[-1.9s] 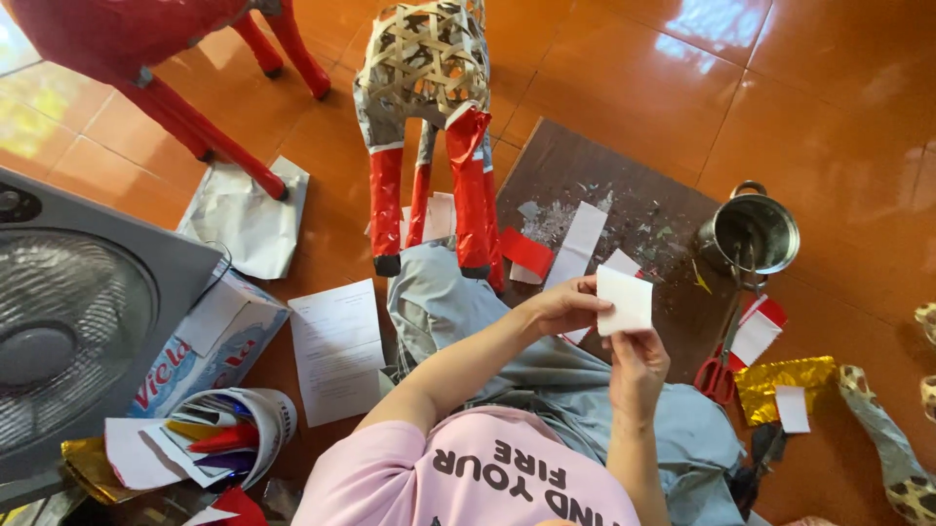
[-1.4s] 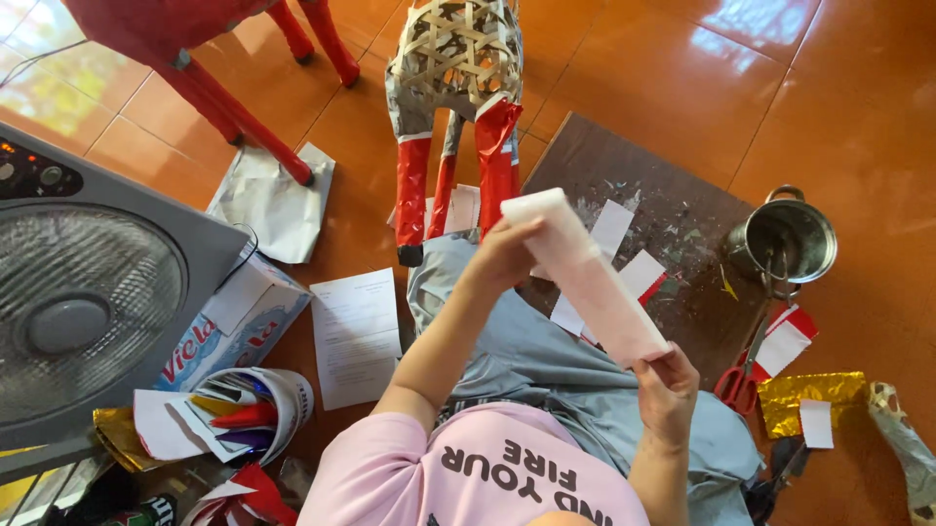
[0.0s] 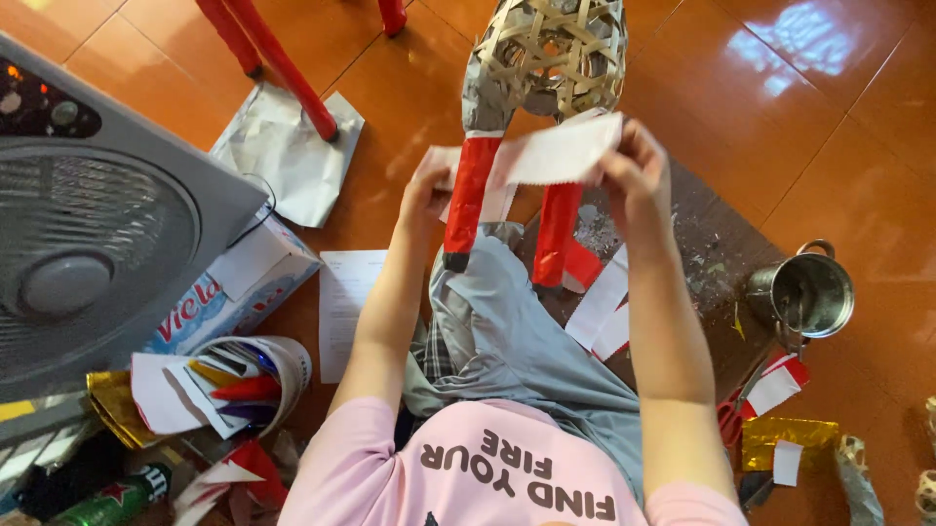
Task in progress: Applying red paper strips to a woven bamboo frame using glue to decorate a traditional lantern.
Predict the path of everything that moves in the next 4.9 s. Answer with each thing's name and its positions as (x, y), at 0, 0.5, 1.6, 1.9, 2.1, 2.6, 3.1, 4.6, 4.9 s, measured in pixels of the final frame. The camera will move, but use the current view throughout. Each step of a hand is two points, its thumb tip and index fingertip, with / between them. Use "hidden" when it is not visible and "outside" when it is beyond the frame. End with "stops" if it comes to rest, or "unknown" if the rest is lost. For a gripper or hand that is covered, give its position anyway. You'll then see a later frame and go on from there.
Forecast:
woven bamboo animal frame with red legs: (537, 114) (537, 114) (556, 87) (566, 77) (588, 86) (591, 88) (583, 91) (574, 106) (574, 102)
red paper strip with white back: (524, 158) (532, 114) (556, 111) (564, 91) (545, 81) (527, 78) (523, 82) (522, 96) (520, 96)
left hand: (443, 166)/(448, 157) (407, 116)/(409, 116) (529, 91)/(536, 76) (536, 107)/(552, 81) (526, 127)/(536, 76) (496, 59)/(506, 65) (488, 56)/(497, 49) (512, 128)/(484, 83) (523, 164)/(483, 103)
right hand: (609, 153)/(609, 151) (641, 108)/(640, 105) (618, 111)/(616, 119) (589, 77)/(588, 83) (548, 54)/(550, 65) (556, 99)/(566, 70) (550, 87)/(551, 82) (547, 85)/(542, 92) (534, 113)/(552, 76)

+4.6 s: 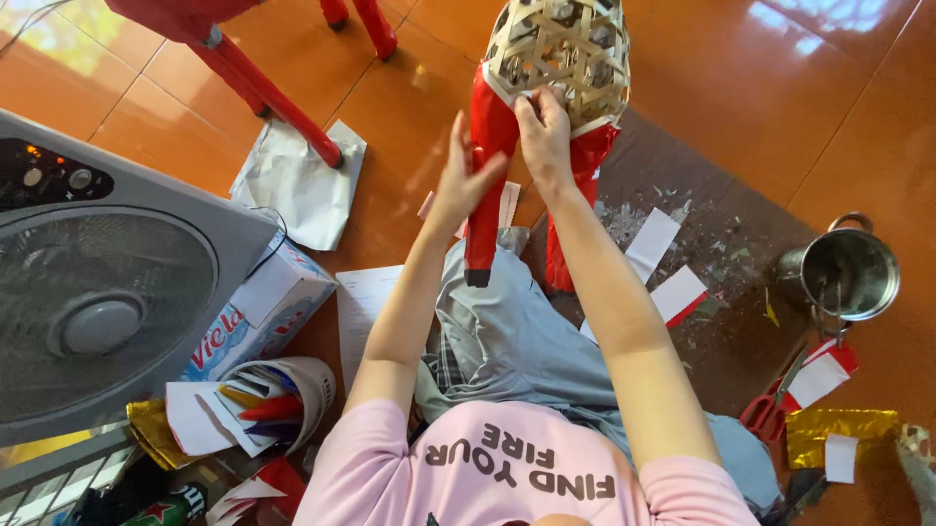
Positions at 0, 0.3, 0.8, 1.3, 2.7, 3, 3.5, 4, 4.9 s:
woven bamboo animal frame with red legs: (547, 117) (546, 113) (545, 115) (510, 140) (513, 149) stops
red paper strip with white back: (493, 114) (489, 115) (475, 129) stops
red paper strip with white back: (643, 256) (643, 256) (643, 256) (643, 256) (641, 283) (631, 298) (637, 288) (651, 284) (662, 285)
thin glue brush: (819, 302) (819, 302) (819, 302) (819, 302) (824, 313) (801, 311) (693, 335) (683, 246) (646, 371)
left hand: (491, 145)/(460, 103) (507, 178)/(464, 122) (492, 205)/(446, 151) (458, 268)/(438, 209) (604, 316)/(582, 287) (608, 320)/(614, 314) (608, 315)/(612, 315) (602, 338)/(608, 323) (609, 310)/(625, 319)
right hand: (520, 98)/(517, 106) (504, 130)/(517, 92) (523, 174)/(554, 119) (521, 293)/(574, 239) (819, 333)/(824, 321) (783, 332)/(779, 320) (686, 336)/(687, 322) (677, 281)/(677, 270) (626, 428)/(627, 403)

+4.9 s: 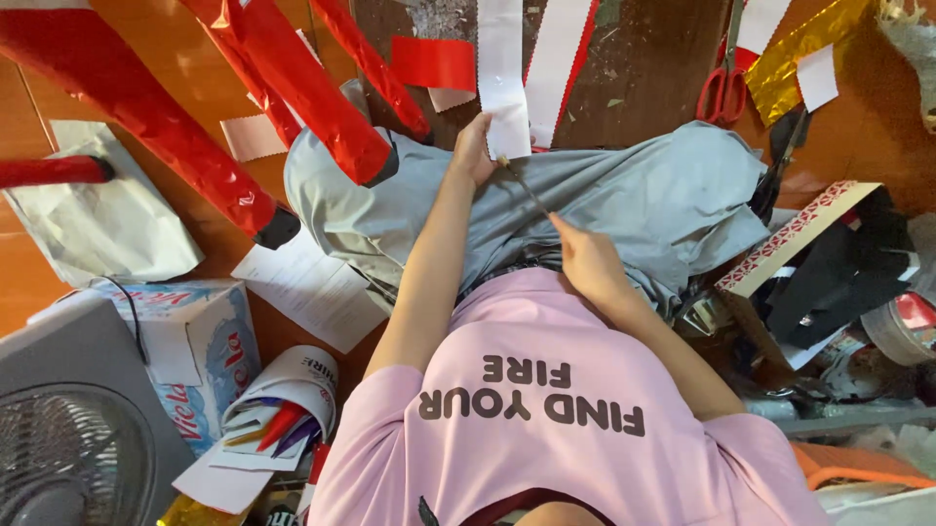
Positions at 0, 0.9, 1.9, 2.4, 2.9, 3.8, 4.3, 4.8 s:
woven bamboo animal frame with red legs: (197, 66) (197, 66) (197, 66) (110, 27) (148, 5) (159, 2) outside outside
red paper strip with white back: (502, 66) (498, 55) (481, 136) (550, 161) (315, 56) (155, 88) (172, 56) (138, 68)
thin glue brush: (532, 194) outside outside stops
left hand: (494, 113)/(518, 110) (496, 122)/(508, 117) (347, 104)/(366, 92) (343, 133)/(297, 78) (325, 137)/(312, 91) (230, 40)/(265, 14) (259, 46)/(281, 38) (187, 53)/outside
right hand: (564, 240)/(553, 214) (580, 5)/outside (639, 114)/(643, 111) (606, 111)/(600, 71) outside (193, 9)/(211, 14) (150, 2)/(177, 4) (233, 93)/(171, 55)

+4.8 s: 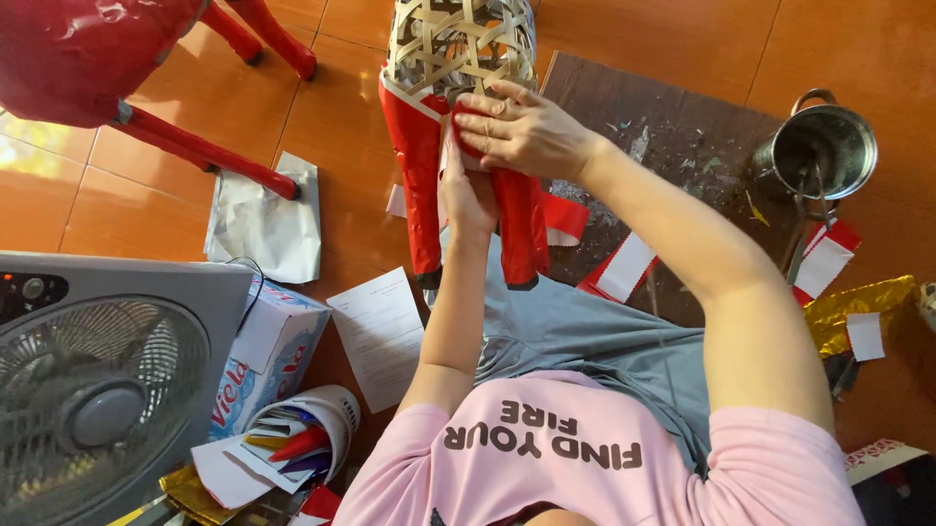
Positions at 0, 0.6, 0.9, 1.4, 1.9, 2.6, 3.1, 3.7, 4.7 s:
woven bamboo animal frame with red legs: (461, 96) (454, 98) (455, 94) (449, 94) (455, 84) (467, 81) (458, 92) (463, 95) (488, 98)
red paper strip with white back: (475, 129) (449, 138) (443, 138) (508, 100) (505, 97) (515, 98) (506, 106) (500, 109) (538, 115)
left hand: (450, 140)/(462, 112) (441, 140)/(455, 112) (450, 138)/(463, 117) (511, 130)/(504, 80) (521, 135)/(517, 89) (530, 142)/(532, 124) (520, 146)/(526, 129) (534, 156)/(475, 115) (462, 236)/(430, 175)
right hand: (481, 164)/(462, 134) (462, 150)/(477, 132) (469, 118)/(465, 118) (508, 126)/(518, 93) (539, 68)/(529, 81) (531, 73)/(527, 60) (539, 76)/(525, 46) (475, 83)/(539, 8) (509, 262)/(549, 202)

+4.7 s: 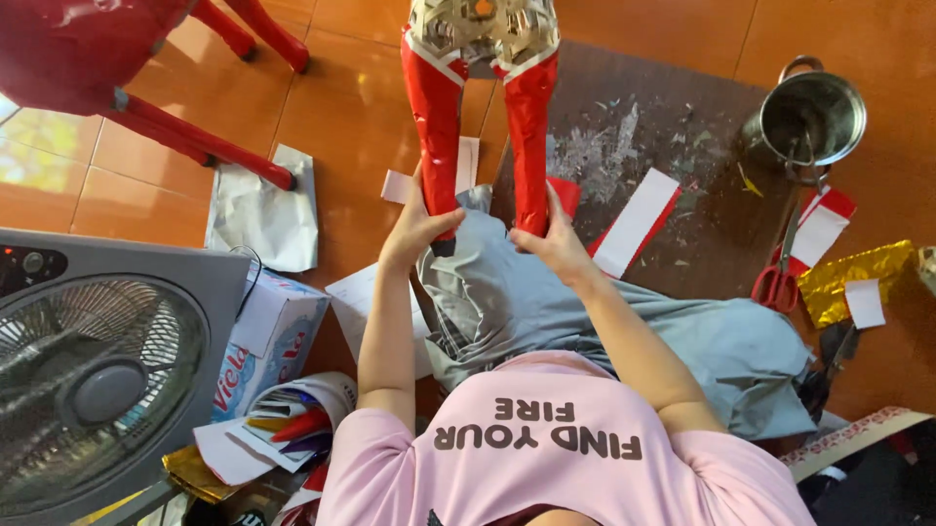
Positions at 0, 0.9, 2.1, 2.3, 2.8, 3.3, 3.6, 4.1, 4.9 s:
woven bamboo animal frame with red legs: (481, 73) (464, 124) (466, 84) stops
red paper strip with white back: (563, 197) (563, 197) (576, 189) (643, 194) (593, 202) (595, 200) (588, 196) (587, 197) (594, 206)
thin glue brush: (791, 155) hidden hidden (843, 142) (804, 131) (677, 210) (592, 176) (605, 248) (614, 182)
left hand: (460, 213)/(427, 155) (391, 229)/(400, 234) (595, 212)/(598, 197) (617, 199)/(612, 183) (579, 201)/(593, 211) (595, 232)/(596, 220) (591, 229)/(593, 225) (586, 236)/(595, 232) (584, 243)/(597, 243)
right hand: (509, 237)/(547, 177) (545, 253)/(557, 203) (778, 165)/(779, 150) (812, 182)/(820, 174) (776, 189)/(776, 176) (695, 211)/(677, 211) (626, 211)/(617, 198) (639, 298)/(630, 283) (620, 226)/(615, 212)

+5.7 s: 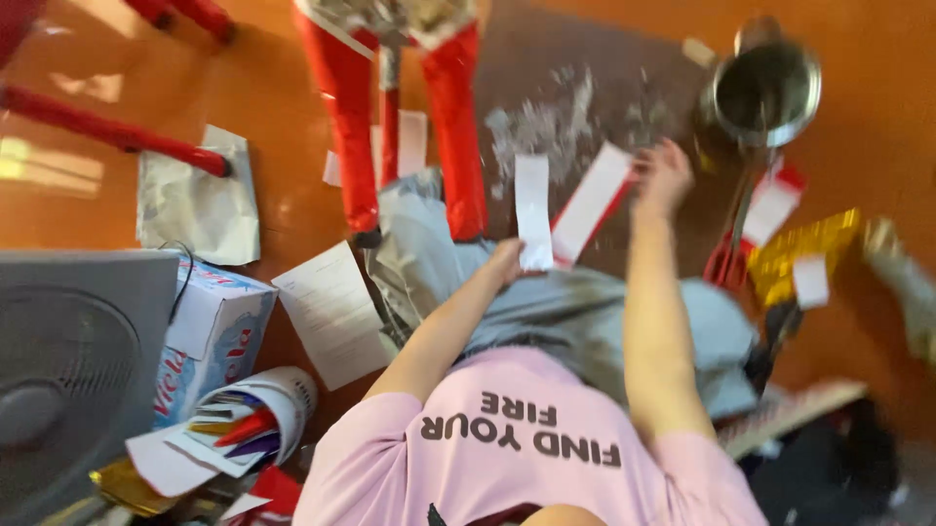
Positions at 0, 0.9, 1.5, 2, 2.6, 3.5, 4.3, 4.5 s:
woven bamboo animal frame with red legs: (392, 58) (392, 58) (392, 58) (392, 58) (392, 58) (419, 75) (393, 80) (396, 79)
red paper strip with white back: (534, 212) (530, 246) (519, 265) (432, 163) (416, 58) (418, 61) (392, 66) (394, 69)
left hand: (530, 234)/(547, 235) (525, 235)/(539, 232) (519, 276)/(514, 266) (323, 167)/(327, 159) (305, 48)/(318, 54) (317, 47)/(325, 54) (278, 38)/(339, 33) (282, 41)/(345, 36)
right hand: (657, 148)/(662, 134) (534, 275)/(534, 268) (507, 293)/(531, 238) (529, 165)/(523, 148) (514, 39)/(509, 34) (514, 43)/(508, 35) (480, 56)/(453, 49) (484, 62)/(433, 61)

